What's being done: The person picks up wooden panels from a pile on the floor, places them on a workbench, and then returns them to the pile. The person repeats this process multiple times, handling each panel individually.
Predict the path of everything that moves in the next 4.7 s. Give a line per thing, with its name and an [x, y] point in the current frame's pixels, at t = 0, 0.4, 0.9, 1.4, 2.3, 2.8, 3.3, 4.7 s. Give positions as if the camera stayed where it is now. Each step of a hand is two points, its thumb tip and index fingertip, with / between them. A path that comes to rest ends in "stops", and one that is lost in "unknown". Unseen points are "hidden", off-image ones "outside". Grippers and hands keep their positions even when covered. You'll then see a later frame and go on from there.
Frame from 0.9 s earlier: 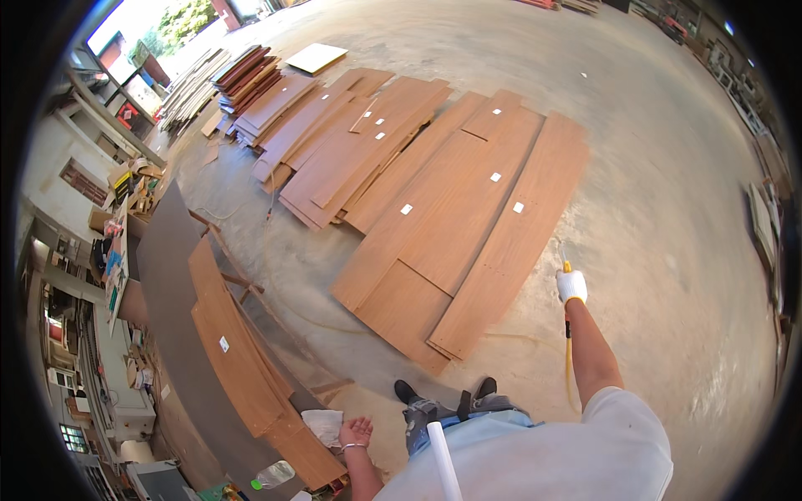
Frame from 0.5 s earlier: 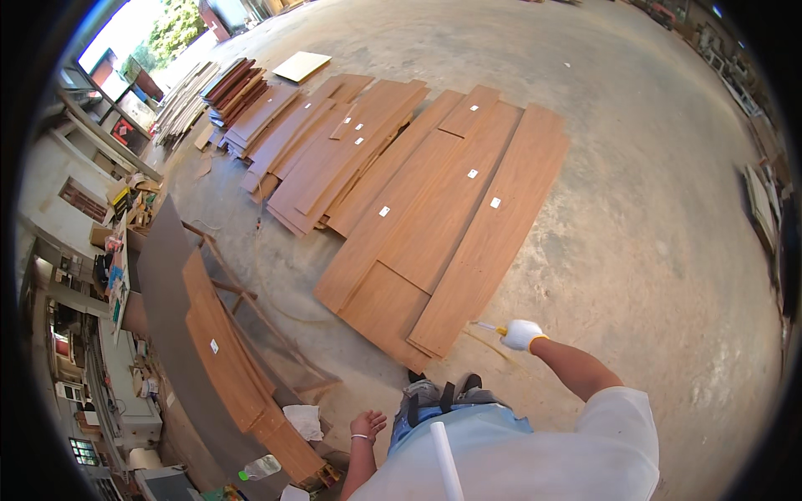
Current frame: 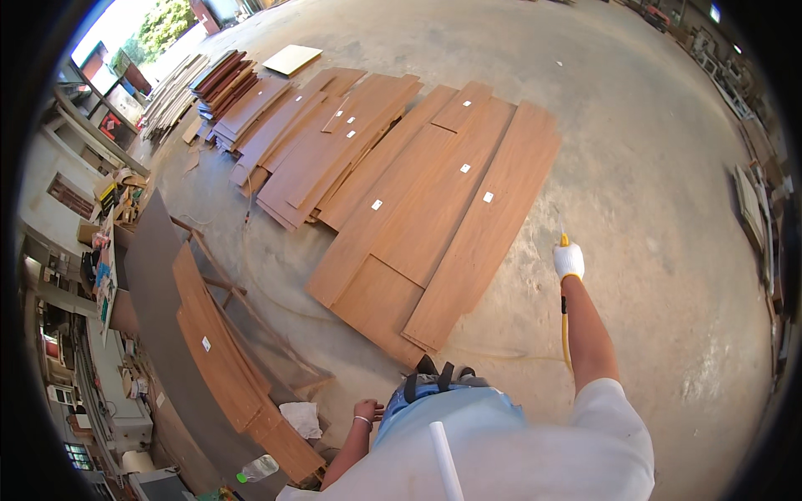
yellow air blow gun with hose: [564, 240] [511, 306] [484, 333] [481, 311] [421, 321] [375, 334] [373, 334] [381, 325]
long brown wooden panel with white label: [386, 198] [386, 198] [386, 198] [386, 198] [377, 217] [388, 230] [380, 225] [371, 218]
left hand: [374, 401]/[377, 401] [366, 402]/[369, 401] [362, 391]/[364, 392] [340, 363]/[340, 363] [335, 316]/[334, 318] [348, 341]/[361, 332] [333, 327]/[347, 330] [342, 326]/[346, 331]
right hand: [554, 247]/[558, 253] [511, 310]/[518, 310] [481, 335]/[487, 336] [476, 316]/[480, 315] [414, 326]/[421, 323] [371, 334]/[385, 340] [372, 335]/[382, 339] [377, 328]/[387, 335]

